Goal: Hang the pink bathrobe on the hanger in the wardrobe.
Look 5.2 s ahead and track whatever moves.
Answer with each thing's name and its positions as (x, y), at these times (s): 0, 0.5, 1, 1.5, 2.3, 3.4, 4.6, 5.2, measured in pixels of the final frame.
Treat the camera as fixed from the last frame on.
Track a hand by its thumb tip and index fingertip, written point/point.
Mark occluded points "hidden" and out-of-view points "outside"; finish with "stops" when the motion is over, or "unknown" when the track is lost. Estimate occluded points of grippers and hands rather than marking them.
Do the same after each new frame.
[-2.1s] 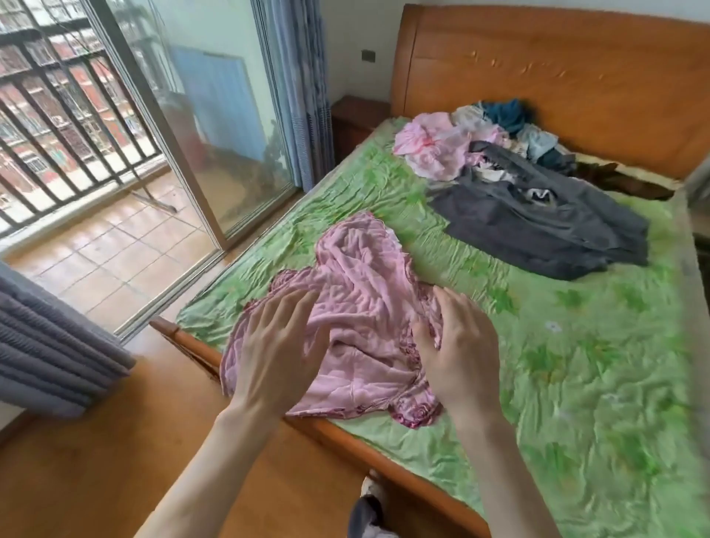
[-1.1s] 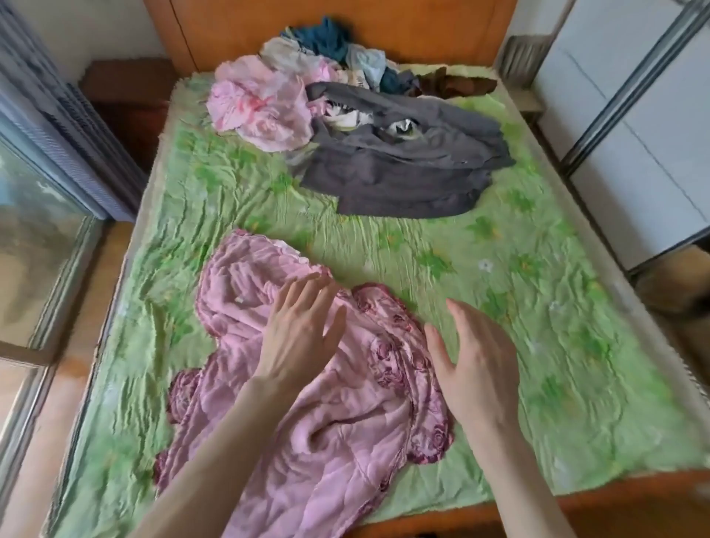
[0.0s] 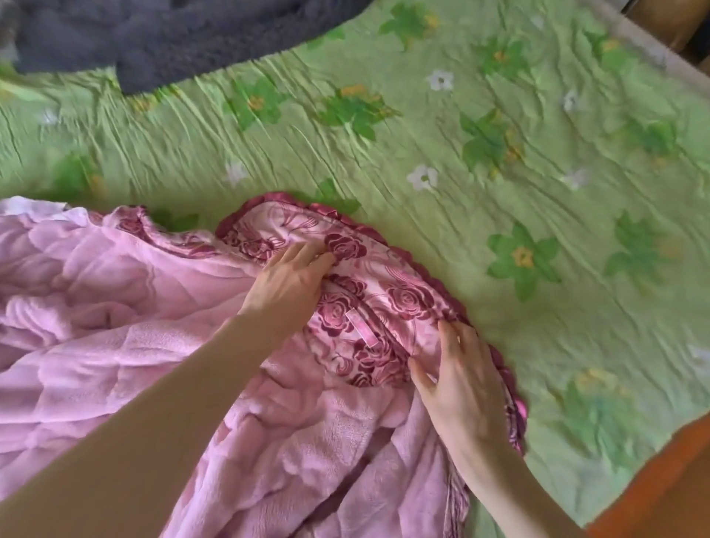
pink floral bathrobe: (266, 388) (264, 390) (219, 449) hidden hidden hidden hidden hidden
left hand: (313, 281)/(325, 257) (317, 278)/(328, 255) (206, 319)/(196, 269) unknown
right hand: (416, 359)/(444, 329) (409, 379)/(423, 354) (442, 362)/(452, 321) unknown

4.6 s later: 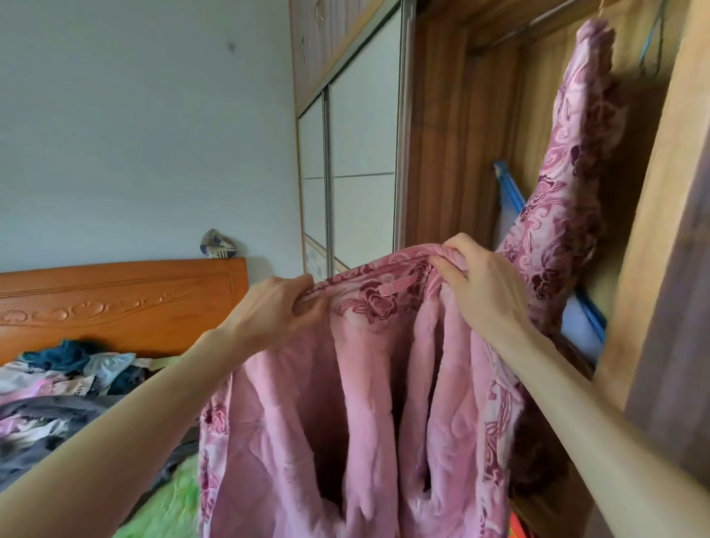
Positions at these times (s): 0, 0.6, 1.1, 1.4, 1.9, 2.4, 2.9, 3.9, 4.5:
pink floral bathrobe: (366, 405) (406, 334) (410, 283) (428, 261) (453, 245) (457, 231) (460, 233) (470, 205) (474, 206)
teal-blue wire hanger: (651, 44) (651, 44) (651, 44) (651, 44) (651, 44) (651, 44) (651, 44) (631, 25) outside
left hand: (330, 295)/(297, 307) (366, 236)/(344, 258) (385, 201)/(363, 219) (402, 189)/(381, 204) (424, 158)/(412, 174) (445, 151)/(436, 168) (458, 152)/(454, 167) (496, 110)/(486, 129) (499, 112)/(492, 128)
right hand: (436, 254)/(446, 257) (460, 221)/(479, 241) (453, 203)/(479, 219) (466, 185)/(493, 202) (491, 154)/(522, 168) (495, 138)/(530, 152) (504, 132)/(540, 146) (600, 39)/(628, 9) (635, 15)/(650, 19)

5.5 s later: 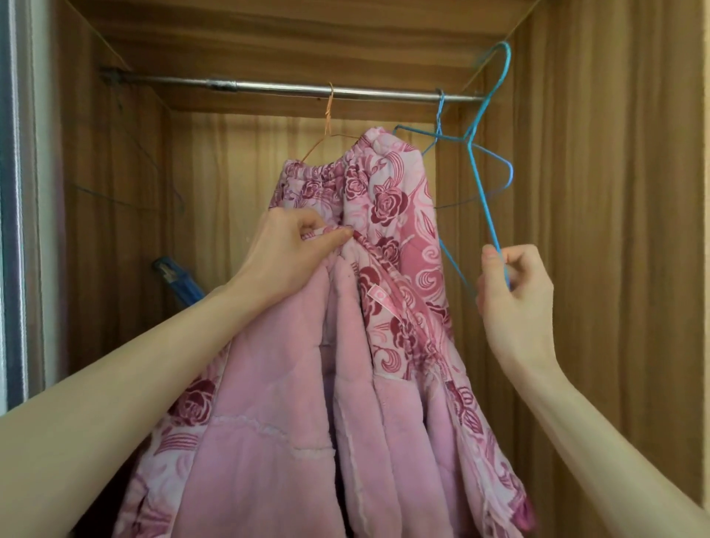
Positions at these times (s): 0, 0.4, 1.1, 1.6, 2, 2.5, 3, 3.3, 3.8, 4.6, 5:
pink floral bathrobe: (327, 405) (324, 418) hidden hidden (313, 440) (301, 455) (275, 480) (288, 504) (299, 513) (263, 537) (269, 508)
teal-blue wire hanger: (472, 183) (498, 292) hidden hidden (404, 294) (449, 400) (424, 401) (373, 419) (390, 401) (362, 392) (351, 364)
right hand: (489, 246)/(494, 271) (476, 261)/(484, 293) unknown

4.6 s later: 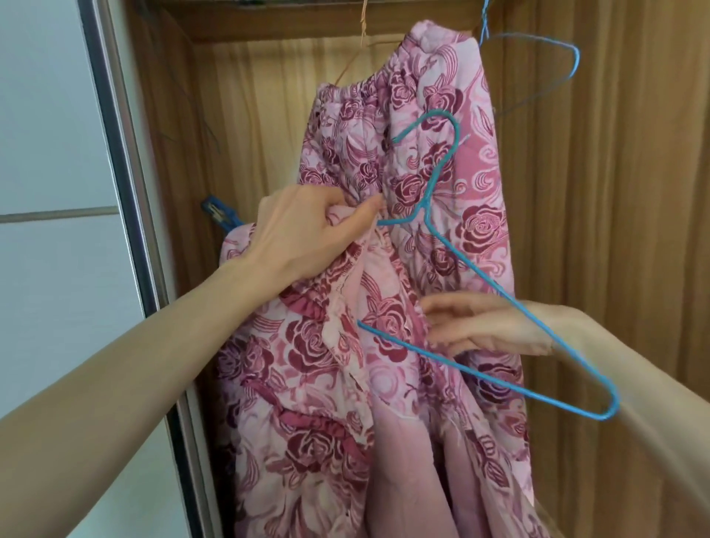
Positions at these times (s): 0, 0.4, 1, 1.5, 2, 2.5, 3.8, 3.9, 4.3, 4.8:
pink floral bathrobe: (361, 394) (356, 380) (424, 395) (411, 398) (399, 382) (382, 354) (389, 317) (391, 313) (386, 276) (393, 241)
teal-blue wire hanger: (433, 283) (421, 258) (396, 277) (385, 295) (378, 264) (378, 240) (373, 196) (377, 191) (366, 133) (354, 80)
left hand: (374, 195)/(316, 228) (360, 169)/(303, 211) (354, 238)/(317, 239) (333, 266)/(296, 261) (333, 231)/(295, 246) (339, 205)/(296, 222) (358, 157)/(329, 182) (351, 157)/(319, 181) (336, 101)/(307, 127) (342, 53)/(327, 72)
right hand: (431, 344)/(405, 325) (447, 391)/(410, 355) (511, 260)/(534, 261) (501, 231)/(518, 225) (491, 242)/(481, 244) (446, 237)/(453, 231) (420, 170)/(438, 174) (423, 162)/(435, 162) (419, 113)/(460, 126) (383, 50)/(422, 51)

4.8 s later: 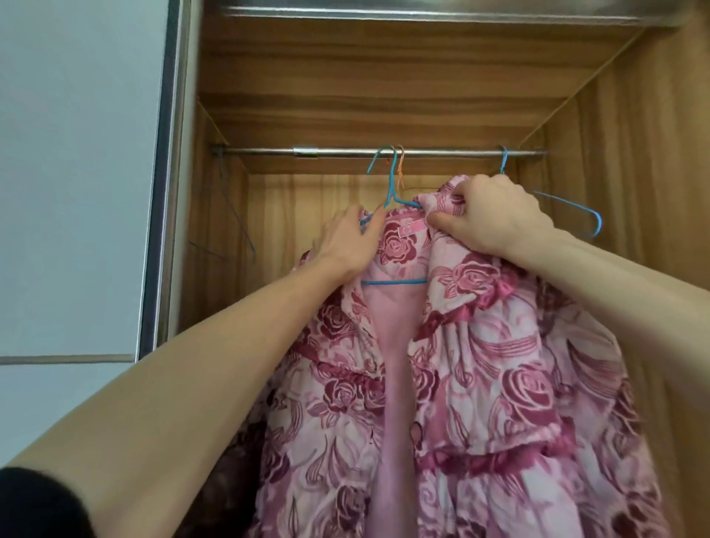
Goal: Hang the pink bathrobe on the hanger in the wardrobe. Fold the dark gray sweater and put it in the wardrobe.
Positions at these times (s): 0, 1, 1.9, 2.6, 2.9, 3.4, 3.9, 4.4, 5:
pink floral bathrobe: (427, 383) (402, 307) (392, 355) (373, 409) (373, 409) (373, 409) hidden hidden hidden
teal-blue wire hanger: (394, 227) (373, 166) (369, 183) hidden hidden hidden hidden hidden hidden
left hand: (385, 207)/(368, 216) (375, 198)/(361, 190) (386, 227)/(381, 207) (506, 437)/(485, 376) outside/(607, 526) unknown
right hand: (424, 211)/(457, 211) (390, 163)/(414, 159) (395, 211)/(412, 182) (650, 513)/(700, 436) outside unknown

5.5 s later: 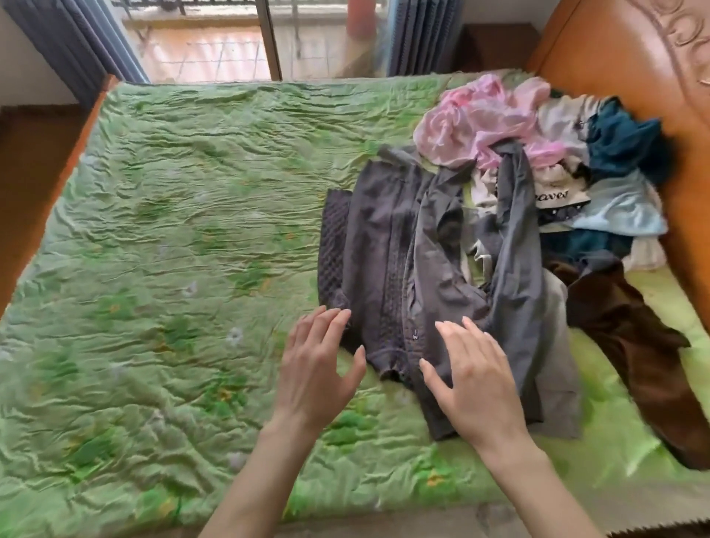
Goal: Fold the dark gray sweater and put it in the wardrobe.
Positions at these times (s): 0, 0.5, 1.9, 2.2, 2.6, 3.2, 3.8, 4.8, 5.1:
dark gray knit sweater: (369, 266) (369, 266) (362, 220) (322, 179) (285, 153) (254, 147) (212, 239) (283, 287) (302, 302)
left hand: (361, 348)/(347, 314) (368, 366)/(378, 344) (272, 159)/(276, 183) outside/(169, 39) outside outside outside (220, 205)/(225, 202) (266, 243)/(270, 233)
right hand: (425, 362)/(442, 328) (393, 392)/(396, 360) (441, 171)/(435, 162) outside outside outside outside/(227, 26) (306, 195)/(307, 196) (319, 232)/(319, 223)

